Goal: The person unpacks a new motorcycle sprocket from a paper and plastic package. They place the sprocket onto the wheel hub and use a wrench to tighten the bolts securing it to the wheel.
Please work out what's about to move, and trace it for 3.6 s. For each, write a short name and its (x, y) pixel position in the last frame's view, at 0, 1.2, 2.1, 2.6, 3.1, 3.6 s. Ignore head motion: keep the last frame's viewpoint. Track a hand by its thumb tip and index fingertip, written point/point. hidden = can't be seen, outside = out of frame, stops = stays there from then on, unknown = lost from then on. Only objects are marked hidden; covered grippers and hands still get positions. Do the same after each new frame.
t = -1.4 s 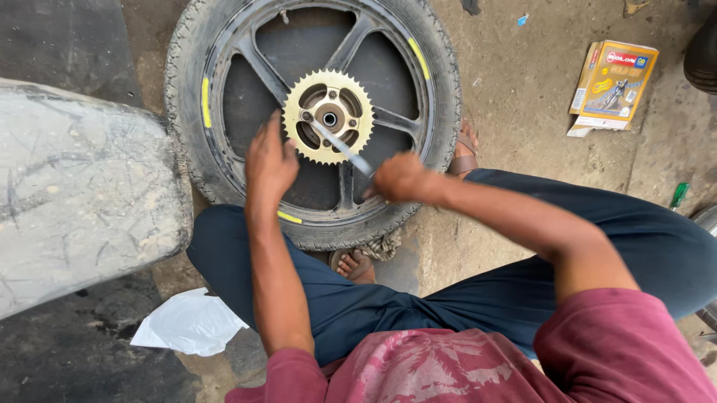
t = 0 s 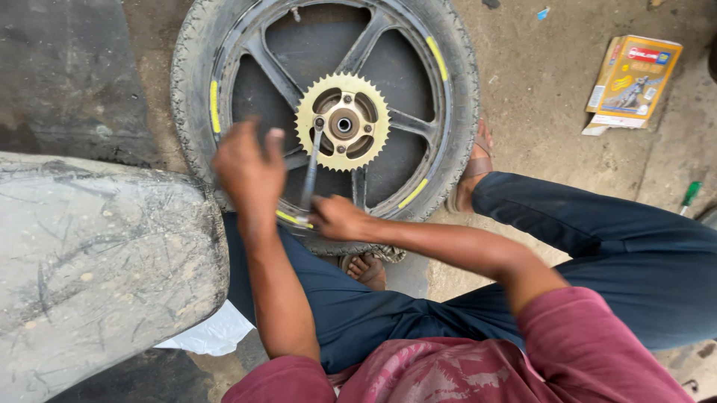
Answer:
silver ring wrench: (311, 174) (266, 149) (374, 77) (372, 95) stops
left hand: (273, 135)/(252, 124) (262, 144)/(255, 145) (304, 127)/(296, 113) (320, 129)/(318, 122) (318, 124)/(293, 114) (317, 126)/(292, 115)
right hand: (312, 216)/(313, 208) (320, 131)/(308, 116) (348, 110)/(330, 92) (387, 93)/(389, 73) (389, 79)/(400, 63) (387, 81)/(408, 71)

